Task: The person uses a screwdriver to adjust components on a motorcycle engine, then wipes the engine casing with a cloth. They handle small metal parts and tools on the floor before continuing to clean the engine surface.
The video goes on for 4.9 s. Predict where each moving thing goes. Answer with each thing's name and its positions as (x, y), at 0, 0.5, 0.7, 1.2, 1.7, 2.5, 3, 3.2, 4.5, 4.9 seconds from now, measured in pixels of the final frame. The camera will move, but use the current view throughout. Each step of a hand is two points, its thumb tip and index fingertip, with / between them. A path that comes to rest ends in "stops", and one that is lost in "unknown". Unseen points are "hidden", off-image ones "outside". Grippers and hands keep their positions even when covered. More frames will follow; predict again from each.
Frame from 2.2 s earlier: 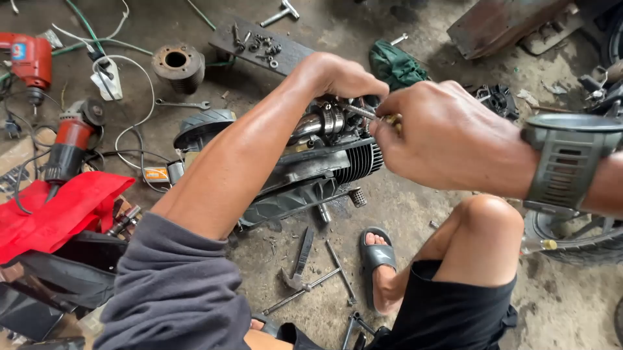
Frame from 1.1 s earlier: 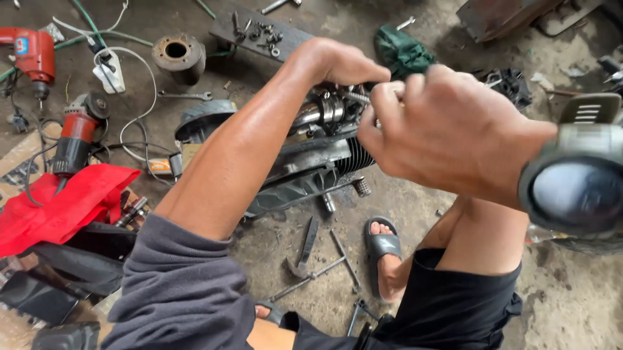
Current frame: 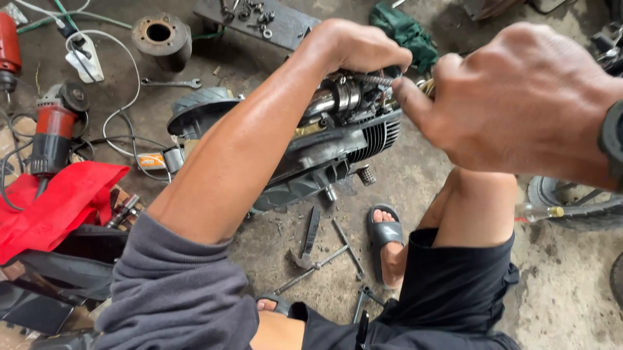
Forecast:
yellow-handled screwdriver: (401, 85) (400, 89) (432, 102) (521, 91) (513, 94) (520, 101) (456, 104) (479, 120) (437, 260) (450, 253)
left hand: (409, 60)/(387, 76) (408, 66)/(381, 75) (421, 59)/(379, 69) (424, 105)/(374, 84) (395, 95)/(365, 73) (418, 97)/(376, 58) (388, 152)/(376, 136) (398, 145)/(388, 129) (404, 258)/(411, 248) (443, 272)/(431, 263)
right hand: (430, 117)/(407, 69) (422, 96)/(412, 140) (447, 113)/(448, 123) (533, 104)/(513, 101) (526, 106)/(504, 105) (522, 117)/(510, 109) (455, 124)/(453, 113) (474, 134)/(471, 124) (426, 269)/(428, 255) (446, 254)/(454, 240)

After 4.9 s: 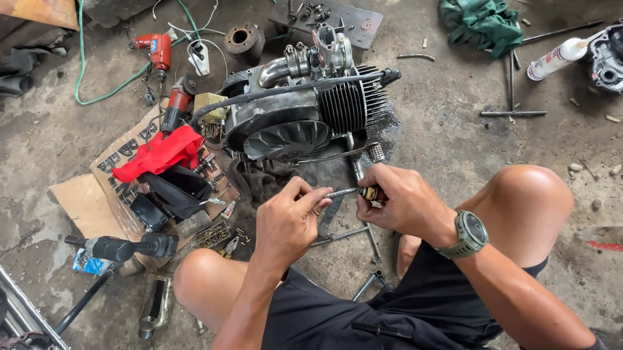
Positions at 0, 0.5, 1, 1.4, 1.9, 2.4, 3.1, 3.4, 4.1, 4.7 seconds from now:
yellow-handled screwdriver: (354, 192) (357, 205) (345, 233) (329, 223) (315, 216) (343, 196) (389, 184) (345, 196) (319, 200) (319, 203)
left hand: (331, 199)/(330, 194) (337, 201)/(336, 204) (334, 223)/(332, 229) (341, 207)/(336, 180) (253, 147)/(265, 169) (261, 143)/(268, 146) (208, 187)/(226, 189) (173, 185)/(189, 189) (212, 150)/(212, 152) (240, 161)/(257, 170)
right hand: (362, 198)/(366, 183) (361, 218)/(363, 201) (364, 237)/(367, 225) (368, 218)/(363, 208) (360, 213)/(361, 214) (368, 206)/(369, 209) (370, 206)/(372, 206) (363, 213)/(365, 209) stops

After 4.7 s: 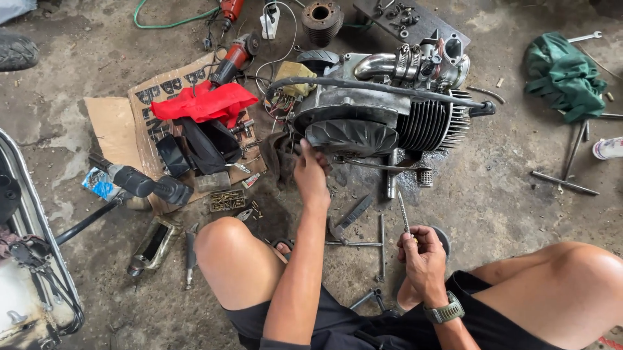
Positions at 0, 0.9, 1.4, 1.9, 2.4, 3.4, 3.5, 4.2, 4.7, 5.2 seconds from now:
yellow-handled screwdriver: (405, 222) (390, 225) (327, 245) (332, 251) stops
dark brown rag: (282, 157) (294, 157) (290, 160) (290, 160) (290, 160) (286, 160) (289, 157) (206, 159) (269, 210) (282, 215)
left hand: (303, 143)/(317, 157) (292, 160)/(302, 169) (282, 195)/(289, 198) (288, 193)/(311, 196) (281, 183)/(304, 175) (283, 179)/(283, 180) (292, 176)/(292, 178) (186, 161)/(183, 155) (252, 211)/(238, 208) (250, 217)/(260, 213)
right hand: (407, 234)/(407, 233) (389, 235)/(391, 233) (333, 256)/(336, 242) (324, 226)/(320, 220) (343, 212)/(347, 210) (342, 235)/(342, 227) (342, 234)/(342, 225) (303, 214)/(312, 194) (265, 197)/(262, 189) (272, 207)/(275, 198)

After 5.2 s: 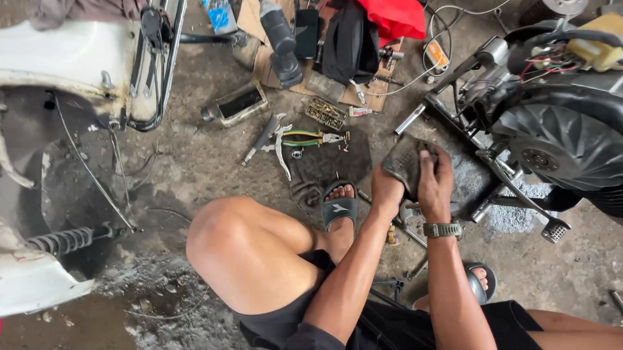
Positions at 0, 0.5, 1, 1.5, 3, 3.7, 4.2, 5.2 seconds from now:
dark brown rag: (406, 163) (396, 156) (405, 173) stops
thin metal needle: hidden hidden (335, 171) (335, 171) (335, 171) (335, 171) (325, 152) (301, 107)
left hand: (404, 146)/(399, 147) (363, 51)/(344, 46) (337, 138)/(339, 138) (345, 144)/(342, 142) (315, 110)/(313, 107) (315, 138)/(314, 139) (337, 174)/(333, 177) (296, 104)/(294, 105)
right hand: (427, 151)/(428, 145) (409, 147)/(414, 141) (347, 128)/(350, 126) (342, 130)/(347, 125) (347, 139)/(349, 134) (333, 109)/(334, 101) (313, 142)/(310, 138) (308, 129)/(310, 129)

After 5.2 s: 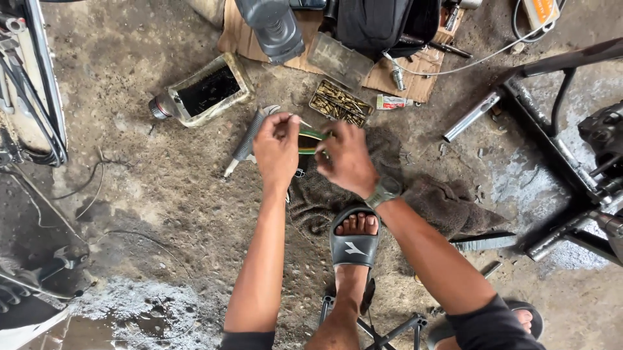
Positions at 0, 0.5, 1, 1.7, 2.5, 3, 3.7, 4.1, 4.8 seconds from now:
small metal carburetor slide: (300, 173) (300, 173) (300, 173) (300, 173) (306, 167) (341, 194) (355, 193) (355, 195) (344, 196)
thin metal needle: (305, 123) (317, 136) (316, 147) (349, 182) (364, 184) (355, 191) (360, 192) (358, 195) (354, 198)
left hand: (296, 120)/(294, 120) (306, 129)/(305, 125) (313, 158)/(313, 151) (315, 174)/(293, 160) (307, 171)/(298, 160) (335, 204)/(329, 182) (343, 202)/(339, 183) (343, 207)/(340, 184) (320, 213)/(320, 183)
right hand: (316, 154)/(319, 154) (340, 119)/(335, 110) (321, 160)/(316, 140) (362, 177)/(363, 169) (375, 178)/(383, 170) (360, 193)/(366, 188) (363, 197)/(359, 197) (382, 197)/(372, 183) (360, 205)/(358, 193)

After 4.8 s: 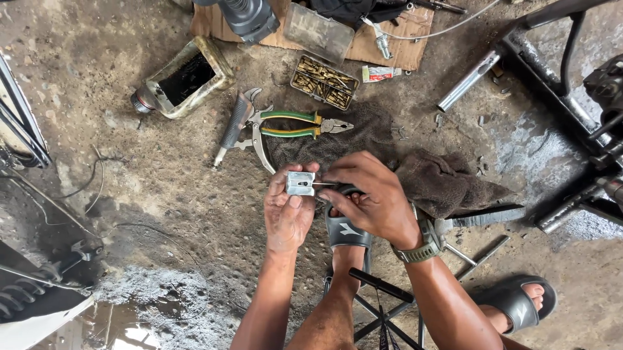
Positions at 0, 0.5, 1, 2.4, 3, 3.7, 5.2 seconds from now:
dark brown rag: (446, 184) (446, 184) (453, 181) (482, 170) hidden hidden hidden
small metal carburetor slide: (301, 183) (279, 168) (283, 171) (301, 171) (318, 162) (329, 160) (331, 157)
thin metal needle: (324, 183) (297, 175) hidden hidden hidden hidden (347, 165)
left hand: (296, 200)/(295, 169) (275, 179)/(278, 158) (287, 173)/(288, 163) (306, 173)/(305, 158) (323, 170)/(321, 151) (327, 157)/(326, 149) (309, 161)/(391, 140)
right hand: (328, 190)/(324, 178) (378, 169)/(374, 177) (373, 150)/(374, 135) (561, 174)/(574, 153) outside (336, 175)/(337, 160) (402, 155)/(402, 129)

